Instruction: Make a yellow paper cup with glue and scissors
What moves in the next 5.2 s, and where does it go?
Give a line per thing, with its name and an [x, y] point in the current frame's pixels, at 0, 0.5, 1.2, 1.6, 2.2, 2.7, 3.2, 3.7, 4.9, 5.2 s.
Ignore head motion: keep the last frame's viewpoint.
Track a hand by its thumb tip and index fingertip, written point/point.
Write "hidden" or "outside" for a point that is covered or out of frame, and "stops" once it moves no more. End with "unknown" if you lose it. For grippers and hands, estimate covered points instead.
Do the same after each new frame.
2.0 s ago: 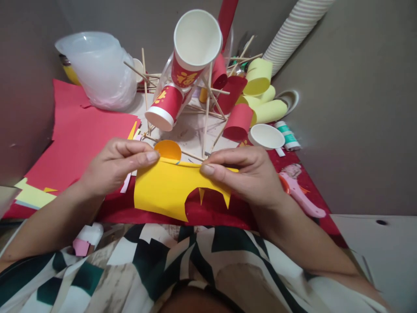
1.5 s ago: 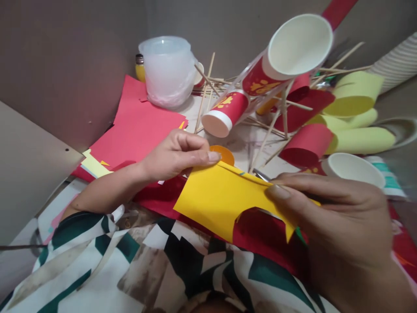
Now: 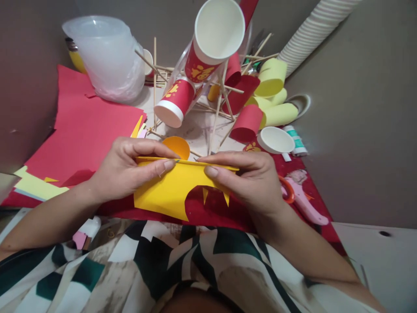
yellow paper sheet with a round cutout: [175, 184] [174, 190] [177, 193] [179, 190] [183, 187] [175, 199] [176, 198] [172, 209] [171, 217] [174, 213]
left hand: [176, 166]/[178, 161] [171, 167]/[181, 162] [172, 171]/[187, 167] [171, 170]/[187, 166] [162, 173]/[194, 171] [174, 184]/[186, 174] [173, 181]/[194, 173] [180, 182]/[191, 178] [186, 189]/[180, 200] [185, 189]/[180, 199]
right hand: [203, 170]/[197, 162] [205, 173]/[200, 163] [212, 179]/[205, 177] [212, 177]/[204, 174] [211, 174]/[206, 166] [199, 179]/[188, 179] [199, 174]/[195, 167] [202, 179]/[199, 180] [192, 184]/[202, 198] [194, 183]/[204, 195]

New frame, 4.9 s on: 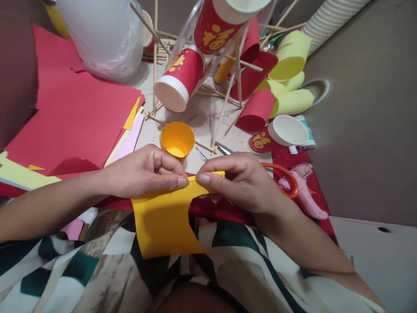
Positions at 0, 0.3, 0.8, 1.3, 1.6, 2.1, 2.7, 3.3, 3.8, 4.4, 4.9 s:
yellow paper sheet with a round cutout: [171, 213] [174, 210] [179, 203] [184, 200] [188, 193] [193, 187] [192, 185] [171, 201] [173, 210] [178, 204] [184, 205]
left hand: [188, 183]/[180, 194] [187, 183]/[181, 194] [183, 181]/[181, 188] [183, 177]/[179, 183] [176, 171]/[173, 175] [173, 167]/[171, 165] [165, 167]/[172, 162] [180, 185]/[176, 192] [185, 189]/[169, 198] [183, 184]/[170, 198] [180, 178]/[162, 191]
right hand: [195, 178]/[205, 193] [198, 176]/[208, 190] [205, 171]/[215, 188] [217, 164]/[226, 180] [227, 160]/[235, 179] [237, 154]/[237, 170] [240, 154]/[243, 170] [204, 174]/[207, 192] [194, 193]/[192, 194] [200, 187]/[219, 204] [209, 181]/[228, 200]

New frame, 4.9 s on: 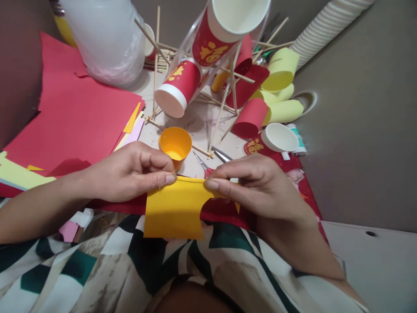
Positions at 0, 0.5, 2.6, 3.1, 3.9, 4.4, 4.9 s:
yellow paper sheet with a round cutout: [181, 205] [186, 200] hidden [151, 130] [119, 110] [113, 106] [114, 111]
large scissors with green and orange handles: [225, 157] [225, 157] [225, 157] [245, 171] [250, 205] [236, 197] [233, 198]
left hand: [178, 180]/[160, 192] [176, 173]/[176, 185] unknown
right hand: [205, 183]/[223, 201] [210, 177]/[223, 194] [258, 201]/[242, 196] [256, 189]/[253, 172] [236, 223]/[245, 212] [225, 215]/[232, 205] [224, 218]/[228, 216]

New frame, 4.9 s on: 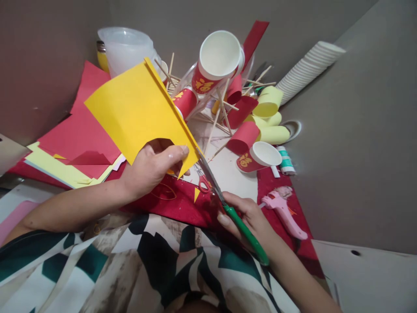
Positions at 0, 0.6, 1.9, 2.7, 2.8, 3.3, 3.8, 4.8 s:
yellow paper sheet with a round cutout: [137, 113] [161, 127] [171, 143] [168, 140] [172, 139] [154, 111] [125, 81] [146, 93]
large scissors with green and orange handles: [218, 193] [272, 177] [260, 172] [265, 168] [271, 167] [274, 179] [225, 196] [217, 194]
left hand: [187, 146]/[178, 168] [197, 169]/[193, 174] [209, 164]/[197, 181] [206, 165]/[200, 177] [210, 178]/[201, 184] [203, 165]/[186, 165] [195, 147]/[183, 153] [202, 161]/[188, 165]
right hand: [212, 214]/[216, 214] [236, 202]/[235, 192] [203, 189]/[214, 180] [206, 184]/[218, 178] [208, 182]/[220, 177] [239, 200]/[227, 189] [210, 219]/[208, 203] [202, 213]/[206, 207]

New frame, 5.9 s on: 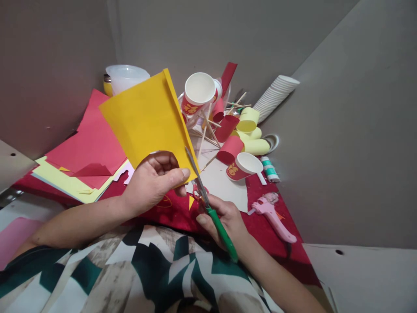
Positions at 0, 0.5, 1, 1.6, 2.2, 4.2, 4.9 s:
yellow paper sheet with a round cutout: [147, 120] [155, 132] [165, 134] [158, 146] [168, 152] [181, 178] [182, 195]
large scissors with green and orange handles: [204, 195] [204, 193] [210, 193] [204, 199] [211, 204] [215, 207] [213, 200]
left hand: [191, 170]/[183, 177] [192, 161]/[182, 176] [188, 195]/[185, 173] [165, 148]/[161, 133] [178, 156]/[171, 155] [171, 151]/[177, 152] [195, 176]/[192, 174]
right hand: [193, 215]/[201, 218] [191, 215]/[199, 214] [199, 212]/[200, 214] [195, 223]/[206, 225] [201, 222]/[214, 227] [198, 228]/[197, 222] [197, 224]/[204, 225]

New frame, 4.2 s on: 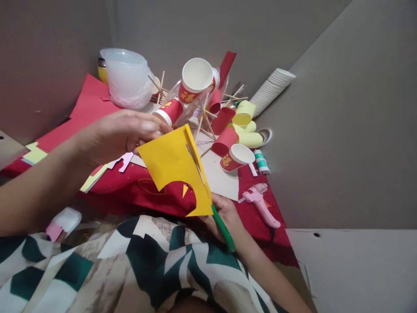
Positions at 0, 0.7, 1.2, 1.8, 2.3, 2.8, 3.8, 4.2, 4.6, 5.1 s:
yellow paper sheet with a round cutout: [175, 162] [175, 180] [173, 186] [165, 193] [90, 98] [91, 119] stops
narrow folded yellow paper strip: hidden hidden [200, 170] [139, 129] [114, 146] [114, 146] [159, 167] [177, 168] [173, 154] [176, 158]
large scissors with green and orange handles: [207, 193] [206, 187] [201, 191] [209, 184] [213, 182] [214, 178] [200, 151] stops
left hand: [165, 133]/[172, 136] [188, 159]/[185, 159] [184, 166]/[186, 171] [179, 177]/[184, 173] [80, 91]/[82, 87] [78, 105]/[69, 96] [164, 172]/[161, 168] [176, 173]/[180, 167] [166, 156]/[165, 156] [167, 159]/[160, 160]
right hand: [190, 211]/[189, 207] [189, 209]/[195, 210] [190, 208]/[186, 203] [201, 203]/[215, 206] [216, 194]/[224, 191] [221, 191]/[226, 183] [225, 178]/[224, 170] [195, 166]/[195, 166] [193, 160]/[194, 151] [190, 160]/[190, 160]

